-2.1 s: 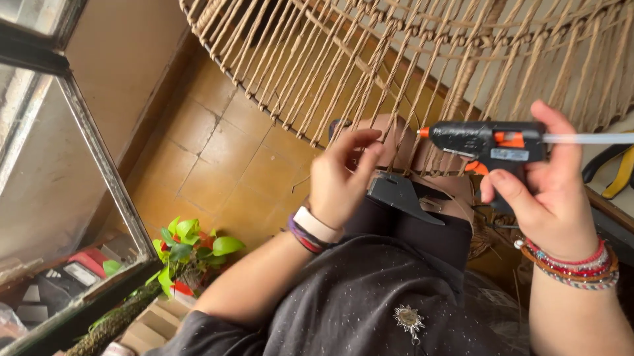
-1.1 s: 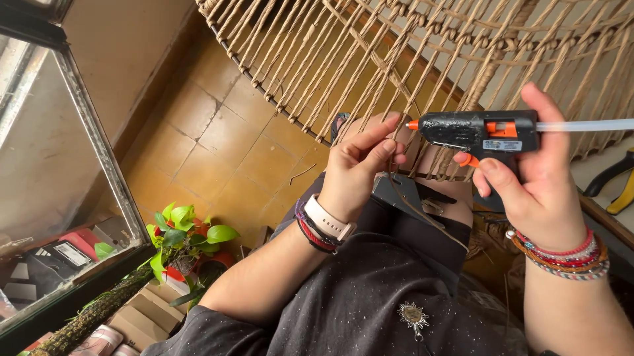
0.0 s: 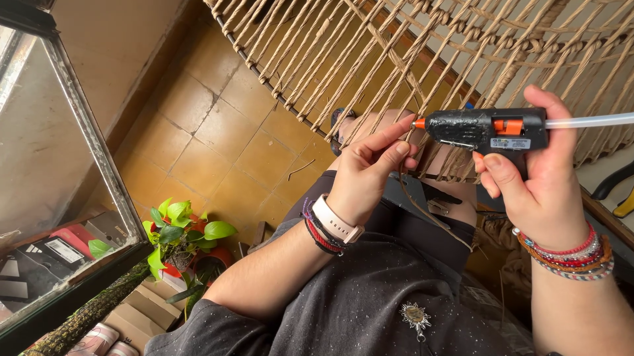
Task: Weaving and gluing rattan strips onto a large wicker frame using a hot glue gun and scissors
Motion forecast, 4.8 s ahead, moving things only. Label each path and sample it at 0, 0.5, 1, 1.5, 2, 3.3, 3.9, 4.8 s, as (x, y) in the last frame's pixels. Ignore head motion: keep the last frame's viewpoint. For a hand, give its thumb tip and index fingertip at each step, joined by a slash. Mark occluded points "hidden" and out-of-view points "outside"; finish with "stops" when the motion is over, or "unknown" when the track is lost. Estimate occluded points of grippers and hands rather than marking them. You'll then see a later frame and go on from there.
black hot glue gun: (490, 133) (488, 131) (488, 129) (479, 141) (475, 144) outside outside hidden
long thin rattan strip: (404, 185) (403, 183) (401, 181) (403, 182) (404, 182) hidden (629, 239) (431, 134)
left hand: (405, 146)/(410, 118) (405, 146)/(409, 117) (404, 146)/(409, 117) (406, 147)/(411, 116) (407, 148)/(410, 115) outside outside (407, 130)/(413, 122)
right hand: (491, 154)/(523, 96) (488, 153)/(522, 92) (490, 154)/(526, 91) (487, 164)/(519, 103) (483, 168)/(512, 106) outside outside (418, 148)/(433, 142)

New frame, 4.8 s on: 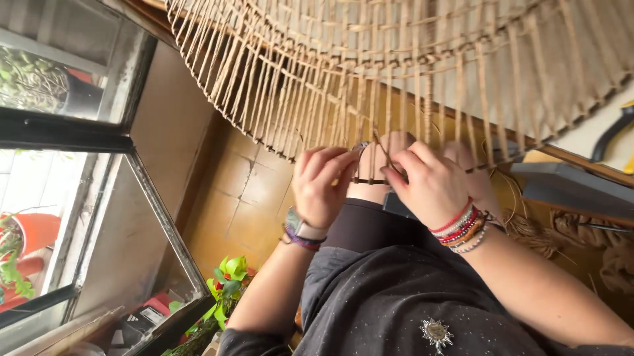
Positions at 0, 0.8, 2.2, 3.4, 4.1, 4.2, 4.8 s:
long thin rattan strip: (384, 158) (407, 169) (420, 185) (425, 184) (430, 172) (433, 169) (475, 197)
left hand: (358, 161)/(358, 154) (383, 132)/(395, 127) (387, 122)/(403, 125) (402, 133)/(391, 133) (381, 135)/(394, 126) (392, 140)/(402, 116) (406, 140)/(412, 141)
right hand: (385, 171)/(396, 163) (400, 164)/(408, 164) (395, 162)/(406, 162) (410, 160)/(417, 157) (426, 154)/(433, 152) (430, 153)/(435, 151) (418, 222)/(420, 202)

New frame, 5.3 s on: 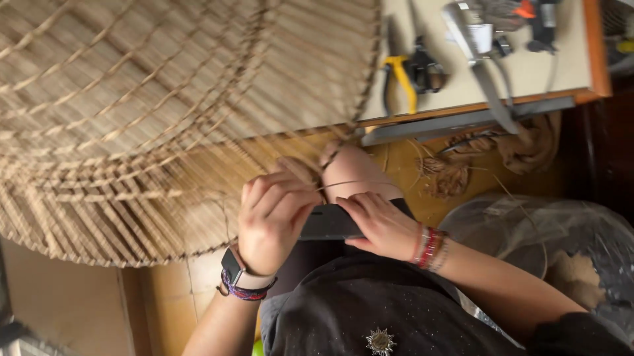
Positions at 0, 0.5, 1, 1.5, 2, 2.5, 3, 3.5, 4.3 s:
grey plier stapler: (332, 222) (474, 54) (471, 7) stops
large round wicker frame: (163, 104) (163, 104) (163, 104) (163, 104) (191, 97) (187, 111) (201, 102) stops
long thin rattan strip: (362, 183) (362, 183) (362, 183) (362, 183) (362, 183) (362, 183) (246, 177) (262, 126) (296, 147)
left hand: (317, 197)/(320, 195) (403, 178)/(378, 179) (376, 170)/(369, 143) (332, 180)/(321, 155) (170, 252)/(139, 259) (38, 275)/(33, 256) (121, 214)/(118, 210) (143, 214)/(91, 205) (205, 229)/(189, 206)
right hand: (347, 239)/(338, 197) (463, 89)/(507, 40) (403, 68)/(404, 29) (394, 67)/(390, 37) (329, 134)/(333, 124) (289, 205)/(288, 187) (190, 227)/(192, 222) (193, 167)/(194, 180) (284, 197)/(284, 197)

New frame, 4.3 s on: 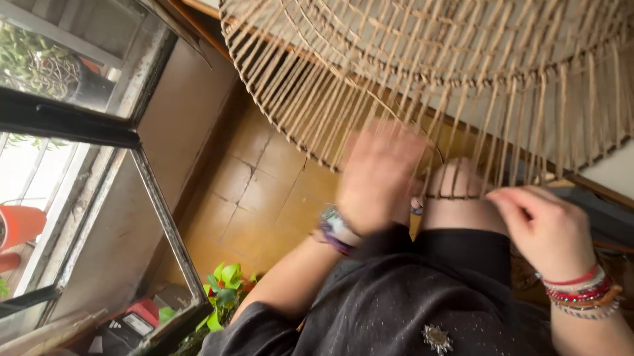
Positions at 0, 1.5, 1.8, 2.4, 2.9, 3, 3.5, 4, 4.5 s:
long thin rattan strip: (436, 153) (442, 198) (408, 217) (378, 186) (466, 207) (445, 201) (438, 176) (442, 174) (406, 166)
left hand: (410, 176)/(425, 150) (411, 225)/(418, 199) (425, 186)/(439, 176) (374, 211)/(364, 183) (487, 282)/(467, 246) (432, 250)/(430, 247) (374, 223)/(360, 218) (352, 208)/(347, 190) (410, 232)/(404, 220)
right hand: (500, 197)/(494, 196) (529, 284)/(531, 278) (503, 277)/(509, 280) (532, 256)/(533, 254) (523, 294)/(519, 293) (553, 299)/(556, 297) outside outside (590, 280)/(591, 275)

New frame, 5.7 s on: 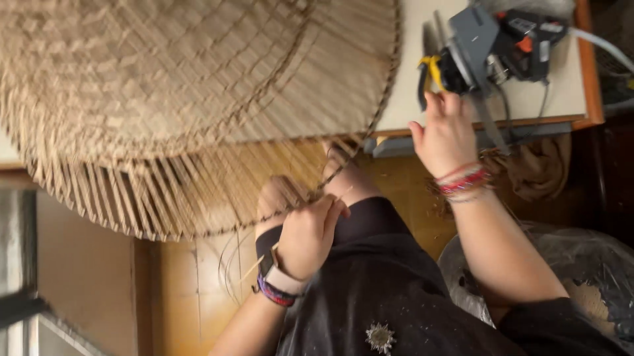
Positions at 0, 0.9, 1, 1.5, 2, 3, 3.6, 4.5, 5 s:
yellow and black pliers: (430, 67) (363, 125) (330, 154) (258, 196) (234, 215) (271, 207) (332, 172) (321, 180) (325, 187)
long thin rattan strip: (256, 265) (232, 248) (214, 266) (114, 295) (67, 245) (99, 207) (236, 172) (168, 206) (180, 201)
left hand: (345, 202)/(343, 216) (327, 164)/(344, 166) (313, 170)/(336, 174) (210, 226)/(221, 210) (146, 197)/(152, 200) (198, 185)/(192, 188) (206, 205)/(194, 193) (226, 205)/(214, 190) (253, 181)/(252, 177)
right hand: (412, 127)/(428, 97) (413, 152)/(394, 120) (381, 178)/(361, 148) (267, 220)/(249, 187) (258, 245)/(240, 241) (294, 232)/(274, 228) (341, 198)/(345, 176) (336, 197)/(331, 187) (348, 207)/(328, 207)

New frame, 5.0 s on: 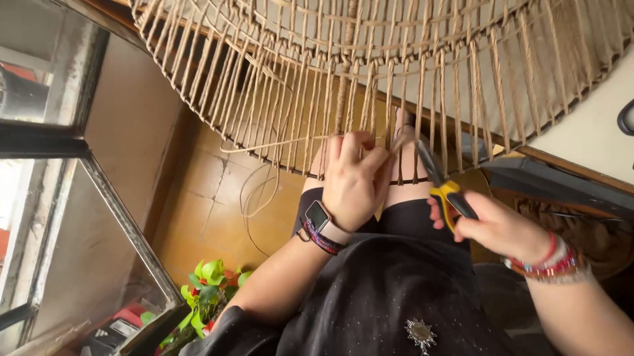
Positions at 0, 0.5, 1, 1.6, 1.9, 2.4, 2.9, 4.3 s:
yellow and black pliers: (444, 190) (431, 178) (521, 192) (454, 180) (471, 180) (553, 191) (359, 181) (370, 181)
long thin rattan strip: (302, 139) (308, 139) (359, 138) (351, 139) (355, 136) (402, 136) (359, 139) (351, 139)
left hand: (392, 156)/(390, 149) (392, 153)/(379, 162) (393, 159)/(398, 153) (423, 156)/(416, 156) (412, 153)/(398, 146) (431, 192)/(429, 191) (368, 195)/(364, 180) (382, 190)/(364, 169)
right hand: (457, 222)/(431, 211) (446, 210)/(420, 200) (523, 212)/(528, 203) (475, 215)/(451, 208) (483, 205)/(480, 195) (538, 224)/(553, 196) (449, 141)/(479, 129) (461, 143)/(463, 140)

